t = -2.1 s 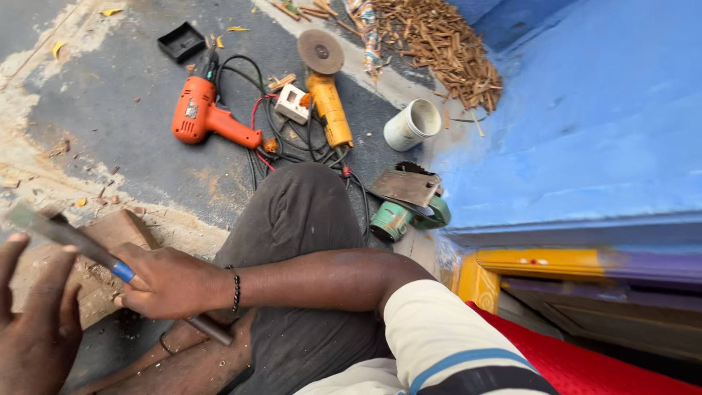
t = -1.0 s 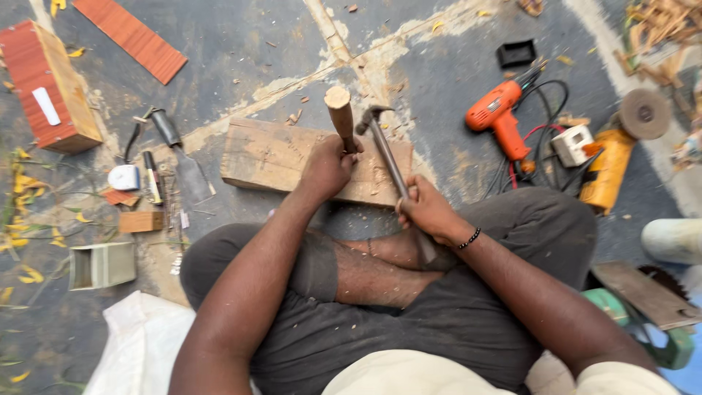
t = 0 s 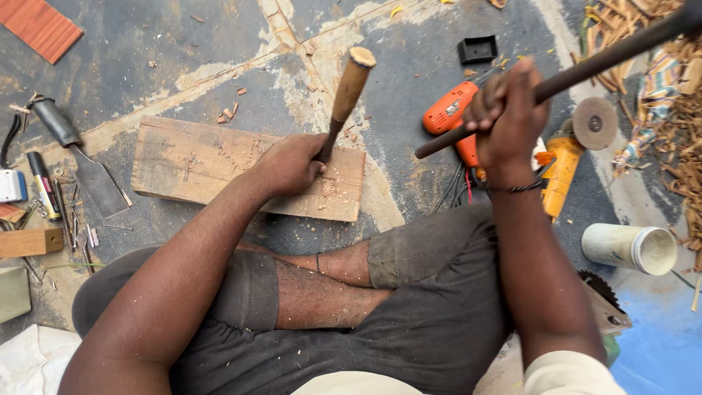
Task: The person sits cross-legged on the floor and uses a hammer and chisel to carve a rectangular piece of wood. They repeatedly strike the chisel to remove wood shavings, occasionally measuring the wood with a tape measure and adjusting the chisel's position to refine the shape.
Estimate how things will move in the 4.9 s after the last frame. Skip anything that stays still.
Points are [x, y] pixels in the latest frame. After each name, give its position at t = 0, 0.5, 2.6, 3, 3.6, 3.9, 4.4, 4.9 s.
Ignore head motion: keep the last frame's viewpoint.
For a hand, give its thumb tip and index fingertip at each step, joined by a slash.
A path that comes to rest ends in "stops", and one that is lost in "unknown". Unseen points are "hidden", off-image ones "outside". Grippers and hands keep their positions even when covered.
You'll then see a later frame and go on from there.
chisel with wooden handle and blue band: [341, 112] [350, 127] [332, 115] [335, 113] [333, 117] [338, 119] [335, 122] [332, 122]
claw hammer: [570, 77] [483, 100] hidden hidden hidden [437, 75] [451, 110] [419, 86]
left hand: [321, 164]/[321, 157] [321, 168]/[323, 160] [318, 167]/[314, 157] [317, 167]/[311, 160] [315, 172]/[312, 160] [313, 171]/[312, 161] stops
right hand: [532, 61]/[507, 92] [507, 46]/[508, 62] unknown

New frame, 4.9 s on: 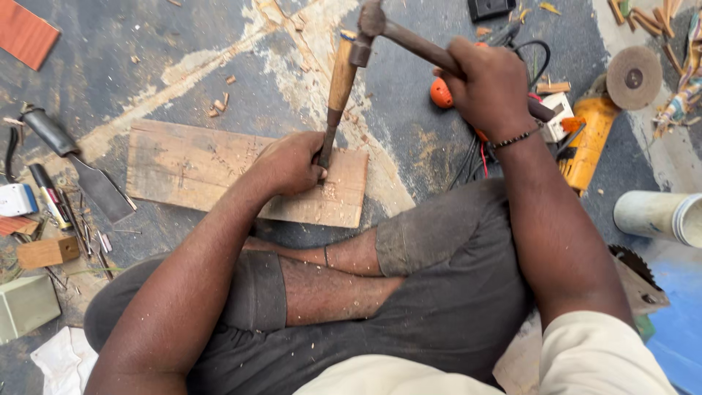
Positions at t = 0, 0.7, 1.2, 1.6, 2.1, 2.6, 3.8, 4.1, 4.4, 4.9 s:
chisel with wooden handle and blue band: [337, 106] [339, 116] [336, 111] [343, 109] [332, 60] [271, 21] [235, 5] [272, 10] [283, 16] [317, 44]
claw hammer: [433, 55] [428, 44] [486, 26] [427, 52] [416, 114] [403, 155] [397, 146] stops
large rectangular wooden plank: [248, 172] [248, 172] [248, 172] [248, 172] [248, 172] [248, 172] [270, 161] [273, 158] [270, 153] [259, 149]
left hand: [320, 170]/[318, 159] [320, 177]/[320, 166] [320, 177]/[315, 165] [322, 174]/[320, 157] [326, 151]/[319, 131] [296, 121]/[293, 108] [277, 102]/[271, 86] [292, 110]/[290, 99] [302, 122]/[298, 107] [310, 142]/[308, 130]
right hand: [448, 57]/[466, 57] [441, 56]/[459, 48] [452, 39]/[463, 28] [421, 81]/[441, 78] [413, 110]/[414, 92] [364, 136]/[372, 97] [358, 229]/[347, 180] [360, 220]/[353, 178] [358, 211]/[354, 182] [353, 212]/[347, 183]

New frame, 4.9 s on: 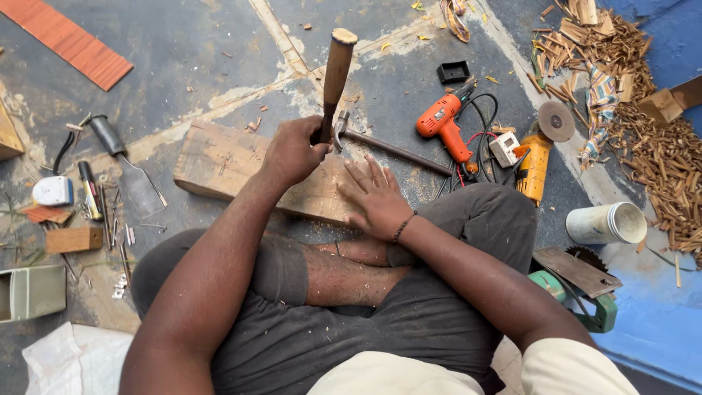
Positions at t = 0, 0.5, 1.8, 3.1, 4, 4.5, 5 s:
chisel with wooden handle and blue band: [332, 97] [314, 83] [150, 141] [187, 142] stops
large rectangular wooden plank: [274, 173] [272, 174] [252, 191] [295, 151] [287, 144] stops
white and blue tape measure: [53, 191] [53, 191] [53, 191] hidden [305, 201] [245, 228] [254, 222]
left hand: [325, 145]/[325, 137] [302, 133]/[303, 126] [159, 183]/[157, 187] [90, 187]/[58, 196] [322, 211]/[296, 197] [256, 221]/[258, 213] [256, 216]/[266, 210]
right hand: [346, 222]/[342, 200] [349, 231]/[334, 179] [300, 238]/[286, 177] [338, 232]/[329, 196] [321, 196]/[316, 190] [389, 150]/[380, 148] [350, 178]/[346, 168]

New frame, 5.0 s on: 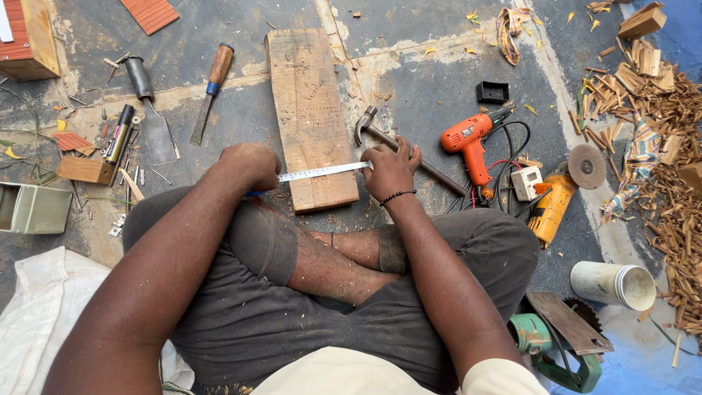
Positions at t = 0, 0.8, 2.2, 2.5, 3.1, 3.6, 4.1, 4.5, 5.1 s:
white and blue tape measure: [259, 187] [263, 186] [265, 185] [265, 183] [265, 174] [293, 115] [296, 127] [297, 126] [261, 148]
left hand: [263, 182]/[273, 179] [262, 184]/[277, 182] [258, 186]/[275, 185] [259, 185]/[274, 185] [258, 177]/[274, 175] [298, 123]/[305, 126] [300, 132]/[305, 130] [303, 133]/[308, 127] [272, 124]/[272, 118]
right hand: [364, 170]/[363, 160] [364, 169]/[359, 169] [365, 167]/[360, 168] [363, 166]/[360, 167] [363, 173]/[360, 175] [330, 209]/[337, 210] [330, 212]/[340, 216] [334, 207]/[341, 211] [344, 192]/[372, 148]

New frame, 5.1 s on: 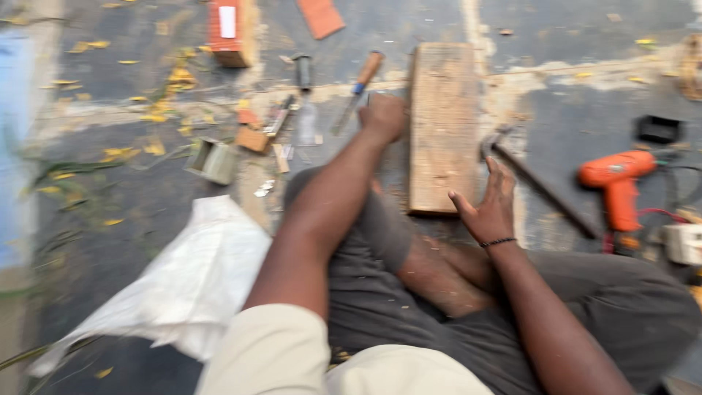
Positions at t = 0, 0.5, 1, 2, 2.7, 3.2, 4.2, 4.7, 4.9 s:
white and blue tape measure: [384, 136] [359, 148] [349, 145] stops
small brown wooden block: [252, 139] [252, 139] [313, 147] [467, 166] [474, 172] [476, 177] [436, 118] [362, 124] [364, 125]
left hand: [399, 117]/[400, 112] [390, 139]/[382, 129] [269, 113]/[251, 110] [464, 170]/[476, 148] [462, 186]/[485, 160] [465, 189]/[483, 163] [435, 134]/[425, 105] [363, 120]/[346, 102] [363, 112]/[351, 89]
right hand: [453, 193]/[494, 155] [430, 217]/[451, 167] [494, 237]/[503, 194] [478, 223]/[489, 197] [493, 222]/[510, 194] [489, 225]/[504, 197] [481, 218]/[502, 185] [425, 206]/[476, 160] [437, 214]/[482, 162]

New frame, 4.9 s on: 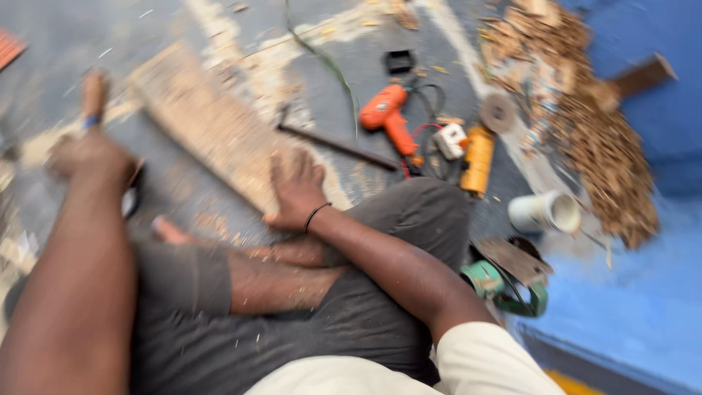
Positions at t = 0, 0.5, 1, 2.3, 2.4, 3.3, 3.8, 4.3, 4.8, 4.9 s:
claw hammer: [331, 144] [331, 144] [331, 144] [331, 144] [331, 144] [331, 144] [327, 158] [320, 151] [317, 153] [313, 159]
large rectangular wooden plank: [214, 132] [216, 146] [210, 140] [225, 143] [223, 135] [219, 128] [225, 147] [217, 149] stops
small brown wooden block: [134, 171] hidden hidden hidden hidden hidden [116, 191] stops
left hand: [121, 157]/[88, 138] [190, 144]/[156, 100] [189, 135]/[143, 96] [223, 166]/[194, 122] [222, 164]/[190, 118] [209, 165]/[199, 116] [218, 184]/[204, 128] [156, 154]/[132, 109] [83, 172]/[58, 161] [71, 177]/[41, 164]
right hand: [266, 224]/[276, 154] [279, 232]/[282, 165] [267, 221]/[270, 168] unknown

